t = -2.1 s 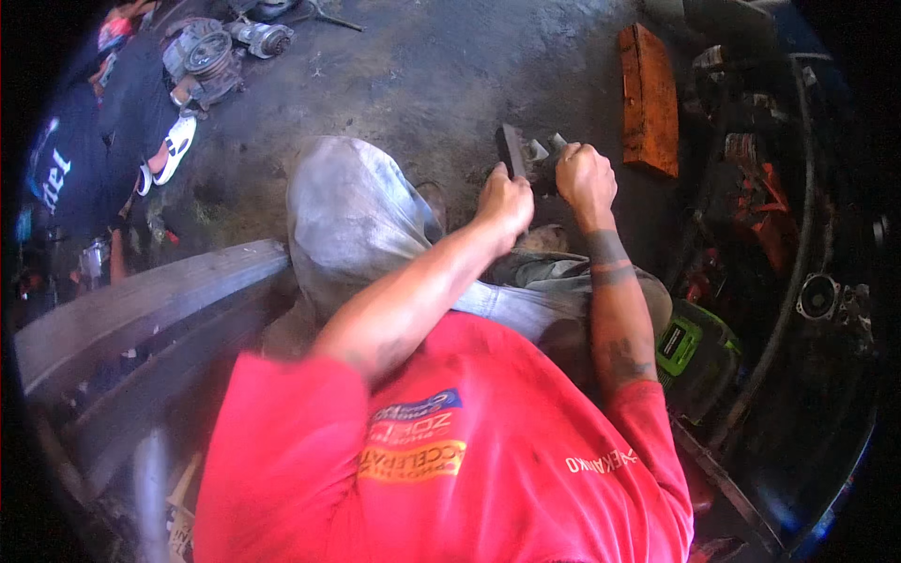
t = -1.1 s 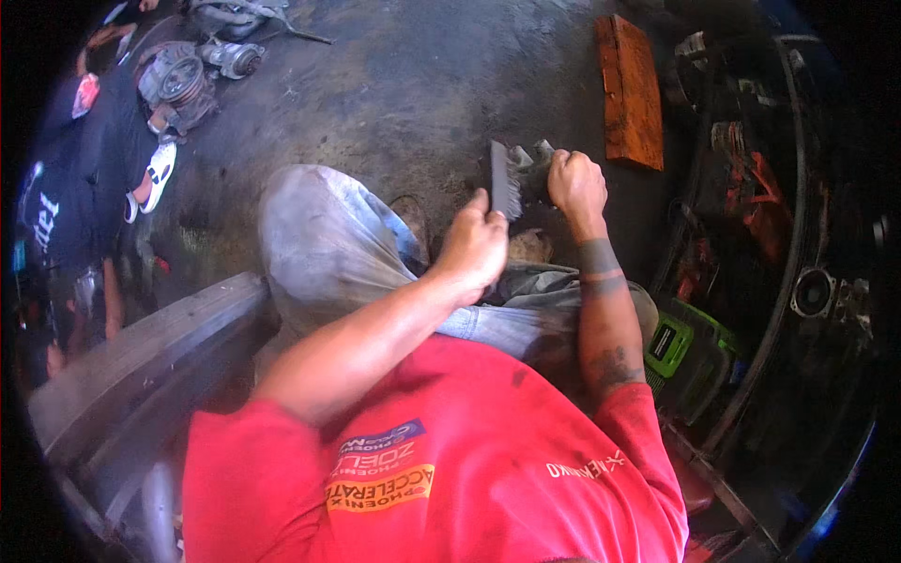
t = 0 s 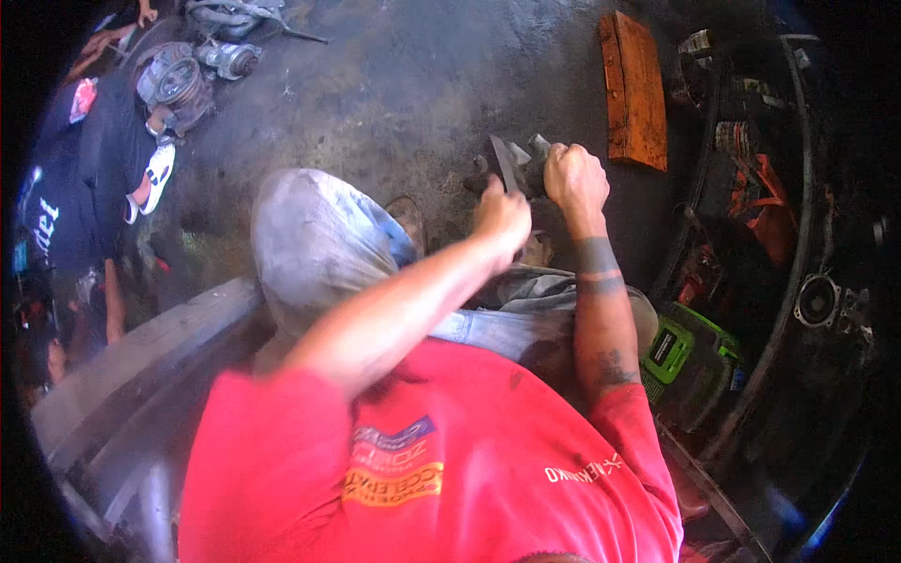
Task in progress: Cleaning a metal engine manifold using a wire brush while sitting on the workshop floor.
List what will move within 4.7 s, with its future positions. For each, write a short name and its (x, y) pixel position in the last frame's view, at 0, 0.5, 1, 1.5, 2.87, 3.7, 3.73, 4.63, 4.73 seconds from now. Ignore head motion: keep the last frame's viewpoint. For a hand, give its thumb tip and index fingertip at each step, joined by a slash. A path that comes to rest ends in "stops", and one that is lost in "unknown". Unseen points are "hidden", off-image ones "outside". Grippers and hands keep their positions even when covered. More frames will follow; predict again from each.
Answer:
dark-handled wire brush: (504, 167) (519, 158) (512, 136) (494, 141) (545, 182) (454, 145) (465, 164) (445, 165) (451, 160)
gray metal engine manifold: (527, 166) (503, 173) (529, 173) (514, 178) (524, 177) (519, 161) (521, 160) (511, 162) (514, 161)
left hand: (506, 194)/(494, 183) (526, 191)/(505, 165) (505, 151)/(502, 143) (492, 151)/(499, 158) (549, 213)/(528, 183) (455, 177)/(444, 158) (462, 189)/(447, 168) (451, 179)/(455, 179) (454, 174)/(457, 174)
right hand: (560, 143)/(567, 162) (562, 144)/(569, 160) (557, 143)/(564, 156) (542, 151)/(548, 161) (604, 150)/(605, 165) (569, 134)/(571, 142) (569, 135)/(573, 144) (547, 160)/(576, 158) (544, 169)/(576, 164)

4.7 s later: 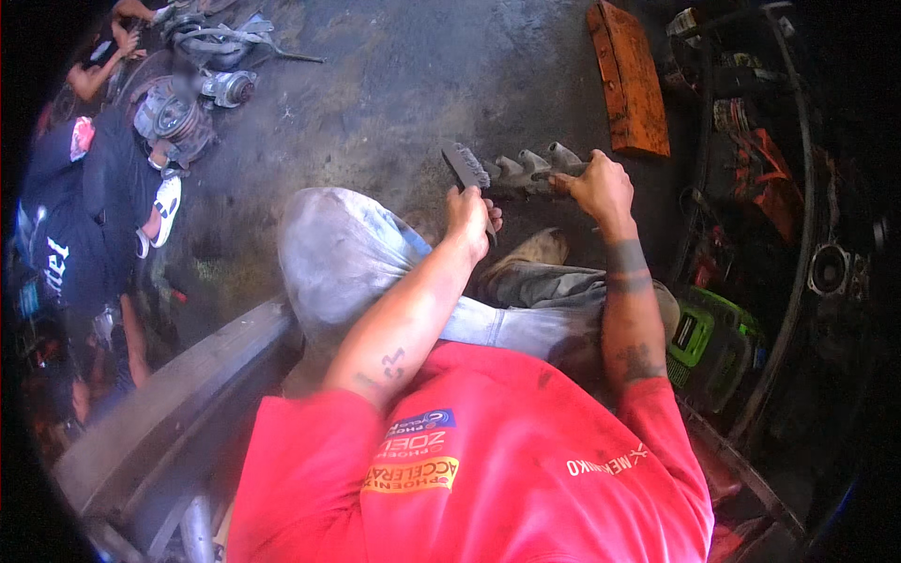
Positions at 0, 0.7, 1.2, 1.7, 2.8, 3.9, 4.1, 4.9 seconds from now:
dark-handled wire brush: (467, 177) (482, 167) (453, 206) (476, 221) (502, 220) (504, 162) (493, 150) (491, 166)
gray metal engine manifold: (529, 173) (537, 186) (508, 193) (537, 208) (540, 203) (529, 194) (528, 196) (523, 190)
left hand: (472, 191)/(475, 190) (488, 186)/(498, 189) (459, 216)/(462, 217) (482, 235)/(484, 225) (500, 231)/(485, 209) (497, 179)/(508, 162) (487, 161)/(497, 143) (483, 179)/(486, 155)
right hand: (560, 178)/(589, 169) (551, 191)/(572, 178) (548, 176)/(565, 187) (584, 203)/(585, 218) (590, 199)/(590, 215) (581, 191)/(583, 204) (577, 193)/(579, 206) (554, 190)/(560, 202)

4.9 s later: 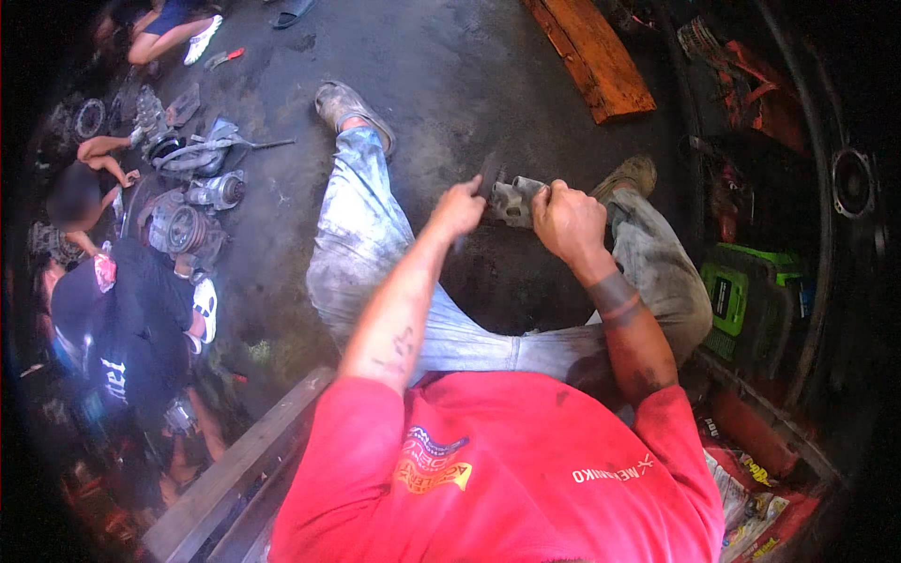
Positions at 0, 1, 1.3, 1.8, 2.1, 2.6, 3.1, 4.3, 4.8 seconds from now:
dark-handled wire brush: (483, 186) (521, 180) (484, 184) (513, 178) (462, 168) (465, 182) (499, 181) (525, 171) (508, 164)
left hand: (478, 202)/(475, 176) (490, 191)/(520, 178) (465, 194)/(494, 177) (480, 196)/(511, 177) (441, 184)/(471, 164) (436, 198)/(470, 174) (466, 201)/(499, 179) (496, 189)/(516, 166) (488, 197)/(506, 168)
right hand: (544, 192)/(556, 202) (559, 194)/(573, 200) (556, 181)/(569, 188) (560, 183)/(573, 190) (563, 185)/(575, 191) (556, 184)/(571, 191) (548, 190)/(563, 193) (542, 188)/(557, 190) (535, 185)/(550, 189)

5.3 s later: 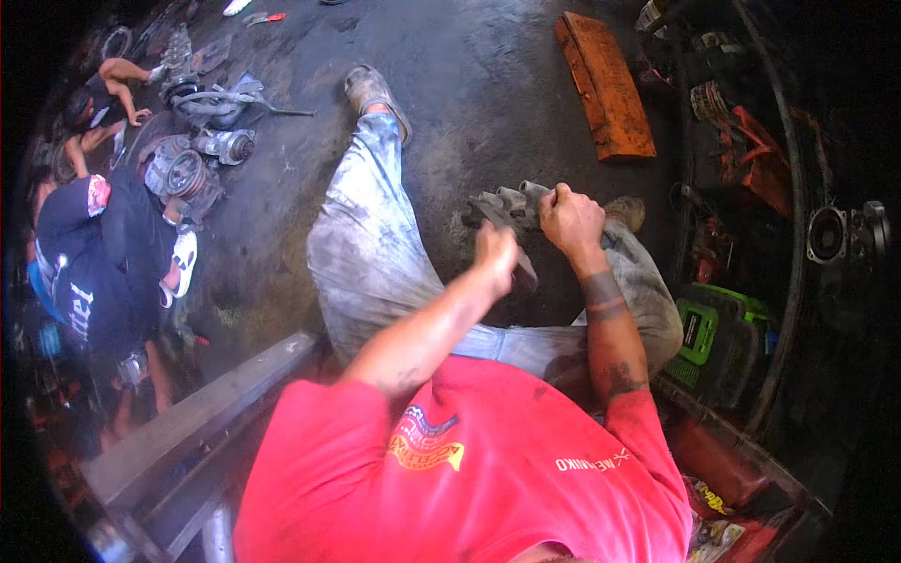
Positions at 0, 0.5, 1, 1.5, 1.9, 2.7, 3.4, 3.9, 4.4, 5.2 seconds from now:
dark-handled wire brush: (497, 225) (476, 208) (495, 214) (502, 207) (500, 206) (537, 207) (517, 239) (490, 218) (463, 218) (417, 208)
gray metal engine manifold: (517, 207) (502, 208) (516, 207) (543, 210) (547, 209) (559, 210) (539, 220) (540, 219) (539, 218) (509, 216)
left hand: (508, 231)/(512, 226) (486, 217)/(491, 208) (506, 217)/(508, 206) (486, 224)/(488, 189) (493, 218)/(498, 195) (522, 219)/(526, 193) (522, 250)/(502, 235) (496, 228)/(473, 218) (478, 229)/(449, 216) (467, 215)/(443, 205)
right hand: (552, 196)/(562, 203) (526, 201)/(538, 208) (538, 199)/(549, 208) (585, 186)/(589, 193) (595, 191)/(596, 199) (596, 190)/(593, 197) (588, 201)/(601, 208) (588, 201)/(604, 211) (594, 202)/(607, 214) (590, 207)/(602, 220)

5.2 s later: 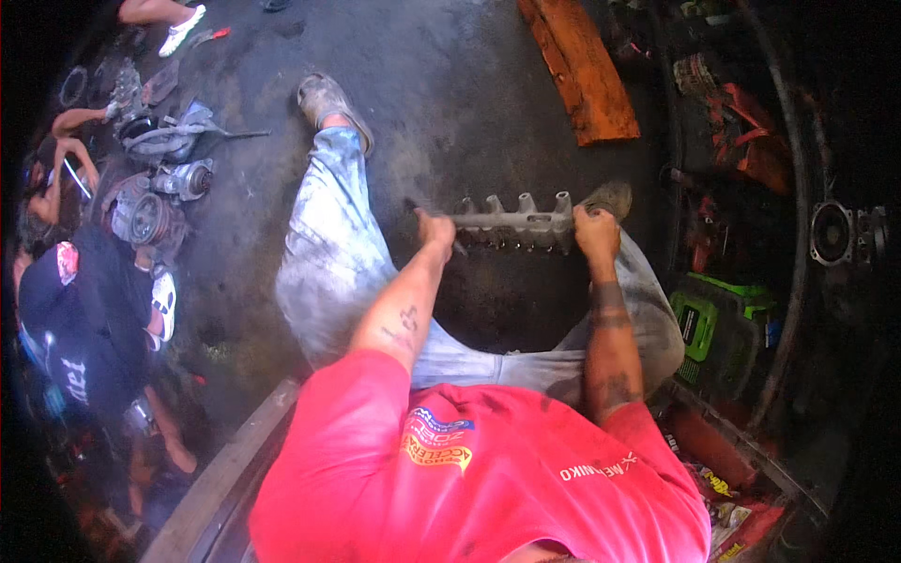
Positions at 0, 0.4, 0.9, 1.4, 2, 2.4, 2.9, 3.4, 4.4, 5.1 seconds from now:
dark-handled wire brush: (421, 214) (489, 215) (464, 213) (466, 210) (448, 213) (479, 213) (473, 245) (448, 193) (487, 181) (445, 178)
gray metal engine manifold: (517, 225) (554, 232) (532, 225) (540, 227) (538, 226) (529, 231) (520, 229) (521, 232) (520, 217) (485, 215)
left hand: (472, 221)/(448, 210) (492, 228)/(466, 215) (483, 224)/(460, 216) (480, 218)/(465, 209) (460, 217)/(463, 216) (494, 215)/(507, 219) (480, 245)/(482, 240) (450, 209)/(434, 185) (500, 212)/(480, 194) (459, 210)/(417, 158)
right hand: (601, 218)/(612, 230) (601, 213)/(611, 226) (590, 211)/(603, 222) (594, 212)/(605, 223) (588, 214)/(601, 226) (564, 230)/(578, 243) (549, 233)/(564, 240) (540, 242)/(563, 237) (552, 191)/(554, 175) (495, 195)/(494, 197)

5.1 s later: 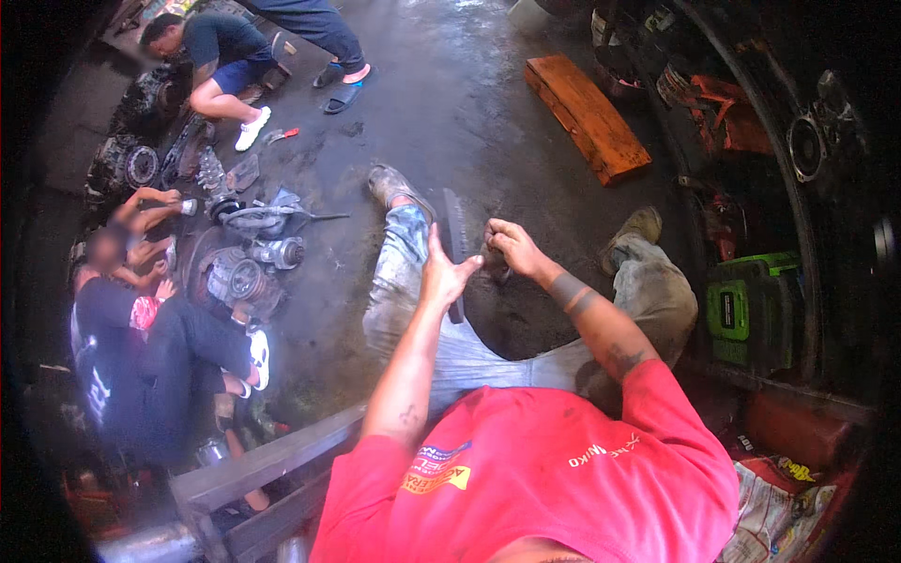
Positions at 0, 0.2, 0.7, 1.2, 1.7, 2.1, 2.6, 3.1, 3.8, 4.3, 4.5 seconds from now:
dark-handled wire brush: (455, 236) (458, 249) (463, 248) (493, 301) (470, 281) (495, 231) (507, 230) (483, 253) (466, 237) (463, 234) (490, 271)
gray metal engine manifold: (493, 256) (489, 257) (493, 258) (503, 257) (496, 259) (519, 235) (527, 235) (515, 245) (503, 259) (506, 258) (517, 252)
left hand: (472, 259)/(430, 226) (489, 272)/(448, 240) (487, 266)/(449, 243) (501, 315)/(469, 293) (483, 301)/(449, 277) (503, 256)/(467, 228) (513, 253)/(486, 219) (490, 272)/(461, 238) (468, 252)/(449, 225) (468, 253)/(444, 226) (484, 288)/(468, 256)
right hand: (495, 237)/(496, 239) (487, 243)/(492, 228) (492, 229)/(502, 230) (501, 235)/(509, 233) (490, 236)/(503, 235) (527, 198)/(520, 209) (540, 196)/(530, 209) (517, 211)/(512, 224) (505, 233)/(505, 236) (512, 233)/(511, 235) (518, 231)/(514, 230)

